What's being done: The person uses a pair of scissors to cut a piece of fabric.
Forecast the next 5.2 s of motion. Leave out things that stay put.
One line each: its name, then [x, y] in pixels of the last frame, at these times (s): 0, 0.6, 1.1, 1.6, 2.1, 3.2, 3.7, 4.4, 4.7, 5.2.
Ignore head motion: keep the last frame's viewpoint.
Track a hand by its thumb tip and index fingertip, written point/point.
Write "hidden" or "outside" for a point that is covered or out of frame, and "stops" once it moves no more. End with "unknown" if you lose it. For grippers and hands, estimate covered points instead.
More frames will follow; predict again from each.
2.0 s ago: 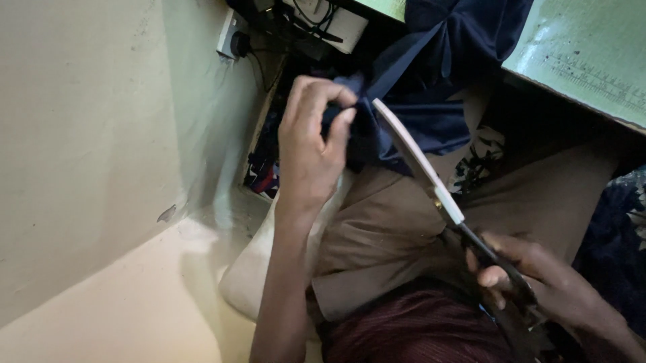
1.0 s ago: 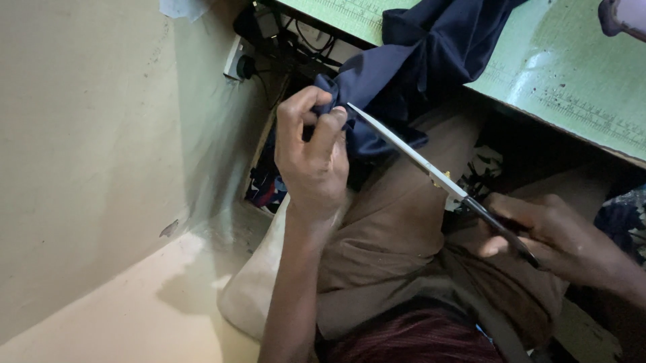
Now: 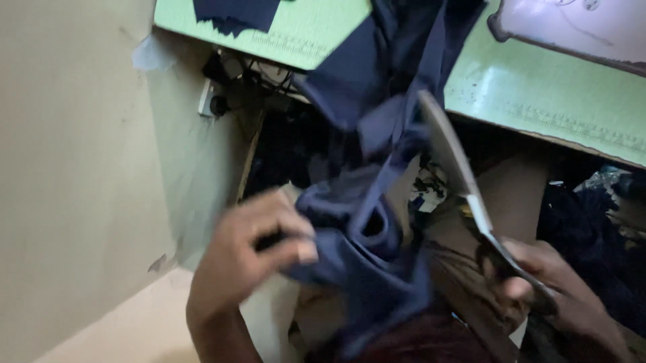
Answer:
large black-handled scissors: [475, 211] [352, 246] [356, 248] [372, 242] [373, 236] [413, 222] [390, 228] [400, 225] [430, 217] [420, 211]
navy blue satin fabric: [378, 161] [367, 122] [369, 118] [369, 118] [379, 114] [370, 111] [382, 106] [376, 100] [393, 88] [352, 110]
left hand: [316, 248]/[312, 244] [265, 187]/[261, 181] [263, 183]/[267, 185] [261, 179]/[259, 182] [278, 178]/[276, 173] [302, 172]/[298, 156] [309, 157]/[310, 151] [304, 148]/[302, 157] [333, 133]/[329, 119] [265, 217]/[266, 214]
right hand: [506, 285]/[503, 297] [394, 301]/[388, 314] [399, 313]/[396, 320] [412, 304]/[421, 307] [412, 293]/[418, 300] [456, 285]/[459, 290] [437, 291]/[425, 300] [434, 289]/[446, 294] [466, 284]/[459, 291] [447, 293]/[445, 293]

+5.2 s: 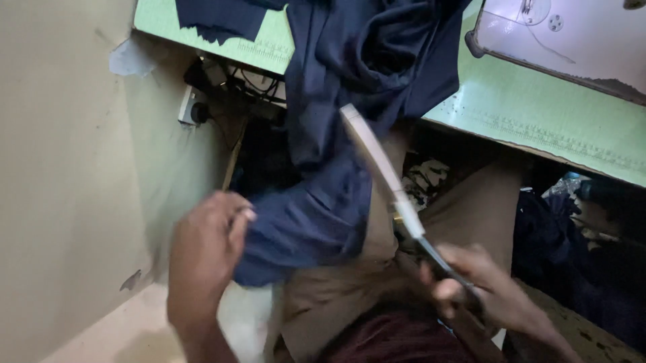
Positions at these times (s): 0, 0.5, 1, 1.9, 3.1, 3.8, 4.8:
large black-handled scissors: [406, 213] [329, 248] [340, 232] [361, 245] [378, 238] [366, 224] [391, 222]
navy blue satin fabric: [338, 116] [319, 115] [307, 122] [332, 114] [330, 115] [334, 112] [349, 102]
left hand: [252, 222]/[253, 219] [211, 200]/[213, 208] [208, 206]/[216, 210] [276, 191]/[273, 183] [286, 179]/[278, 158] [252, 183]/[260, 184] [316, 154]/[315, 148]
right hand: [433, 291]/[430, 292] [376, 307]/[373, 299] [394, 275]/[397, 280] [408, 295]/[407, 308] [422, 292]/[416, 311] [410, 274]/[407, 271] [435, 280]/[419, 291]

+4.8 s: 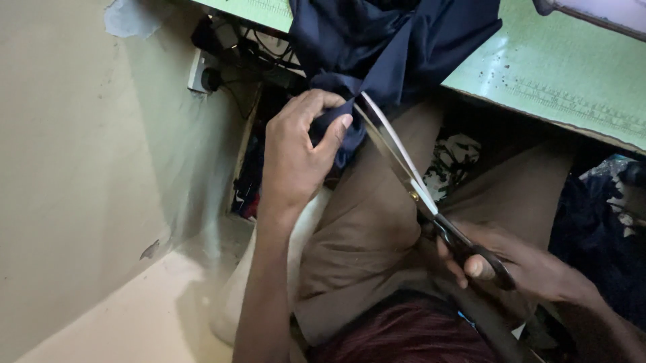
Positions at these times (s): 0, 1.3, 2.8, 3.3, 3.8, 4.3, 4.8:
large black-handled scissors: [422, 196] [446, 212] [378, 225] [395, 221] [401, 229] [390, 232] [393, 236]
navy blue satin fabric: [384, 52] [374, 42] [409, 128] [400, 131] [406, 120] [402, 106] [398, 103]
left hand: [341, 116]/[340, 109] [347, 113]/[345, 98] [266, 164]/[275, 164] [274, 155]/[268, 159] [322, 161]/[314, 162] [303, 153]/[303, 162] [305, 154]/[306, 168]
right hand: [472, 261]/[447, 270] [520, 292]/[486, 303] [424, 300]/[425, 288] [439, 286]/[448, 285] [444, 293]/[432, 300] [443, 300]/[430, 308] [431, 304]/[437, 314]

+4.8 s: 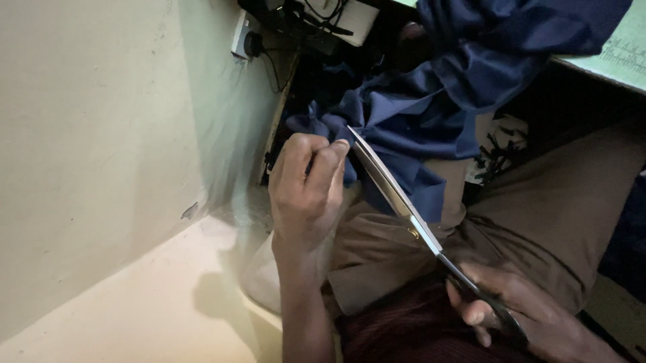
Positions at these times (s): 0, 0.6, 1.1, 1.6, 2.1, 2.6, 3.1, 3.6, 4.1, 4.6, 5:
large black-handled scissors: [422, 232] [441, 227] [419, 206] [428, 202] [490, 206] [538, 188] [421, 234] [426, 222] [432, 221] [439, 226] [475, 193]
navy blue satin fabric: [444, 86] [440, 83] [416, 83] [408, 84] [429, 68] [391, 90] [391, 105] [387, 93] [390, 98] [387, 92] [380, 83]
left hand: [334, 138]/[334, 153] [338, 125]/[347, 117] [321, 138]/[323, 152] [311, 142]/[317, 147] [370, 143]/[361, 127] [357, 157]/[358, 157] [335, 148]/[334, 142] [329, 150]/[338, 151] [331, 144]/[336, 148] [337, 148]/[343, 146] [340, 145]/[343, 139]
right hand: [459, 309]/[463, 319] [496, 298]/[469, 312] [463, 280]/[461, 275] [471, 272]/[479, 262] [532, 287]/[526, 301] [563, 278]/[526, 272] [463, 308]/[453, 308] [472, 303]/[465, 295] [467, 296]/[476, 293] [476, 296]/[489, 298] [513, 264]/[501, 274]

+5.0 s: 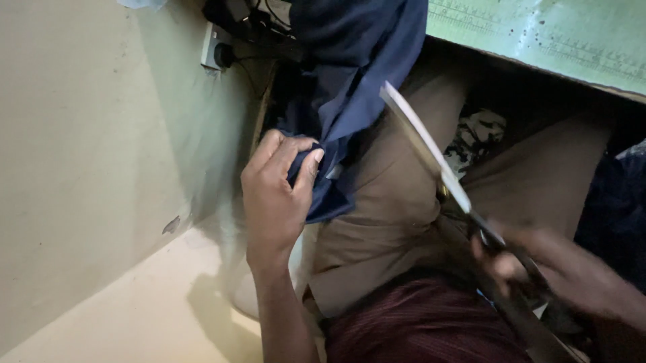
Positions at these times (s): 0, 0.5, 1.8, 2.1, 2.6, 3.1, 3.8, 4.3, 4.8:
large black-handled scissors: [453, 189] [408, 207] [424, 190] [430, 181] [406, 200] [406, 208] [412, 207] [413, 182] [393, 178]
navy blue satin fabric: [348, 86] [336, 95] [308, 88] [335, 78] [347, 54] [341, 55] [349, 51] [372, 26] [345, 43]
left hand: [314, 150]/[316, 144] [310, 143]/[292, 140] [268, 150]/[264, 155] [321, 136]/[313, 134] [310, 120]/[312, 121] [318, 131]/[320, 135] [306, 128]/[308, 125] [324, 119]/[320, 109] [279, 130]/[286, 134]
right hand: [493, 258]/[484, 268] [459, 269]/[463, 272] [482, 246]/[482, 243] [475, 249]/[466, 250] [463, 262]/[445, 276] [460, 279]/[451, 282] [451, 272]/[455, 282] [450, 245]/[446, 256] [446, 242]/[446, 235]

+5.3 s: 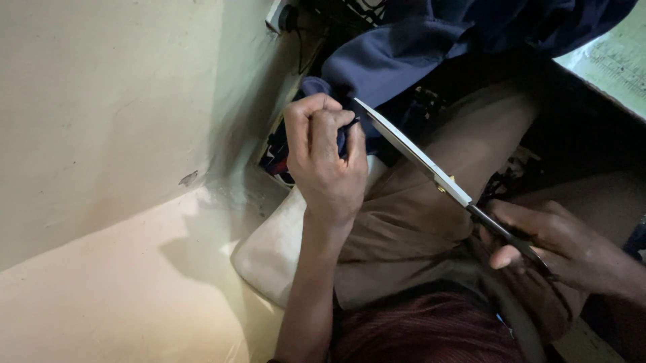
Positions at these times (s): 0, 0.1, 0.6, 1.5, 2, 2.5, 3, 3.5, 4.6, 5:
large black-handled scissors: [448, 186] [447, 185] [478, 200] [462, 218] [461, 211] [496, 222] [571, 208] [441, 227] [439, 213] [472, 214]
navy blue satin fabric: [434, 40] [433, 39] [459, 44] [487, 40] [478, 44] [475, 41] [496, 99] [467, 93] [462, 84] [462, 82]
left hand: [340, 113]/[349, 120] [341, 111]/[345, 117] [390, 124]/[382, 127] [405, 108]/[405, 119] [400, 108]/[413, 108] [415, 111]/[424, 94] [400, 146]/[392, 146] [349, 125]/[354, 124] [350, 119]/[358, 126] [388, 135]/[381, 132]
right hand: [492, 257]/[493, 253] [489, 254]/[496, 256] [506, 277]/[498, 275] [512, 304]/[478, 304] [485, 294]/[486, 287] [526, 302]/[511, 307] [594, 297]/[542, 287] [479, 296]/[468, 307] [476, 290]/[474, 288] [510, 288]/[500, 300]

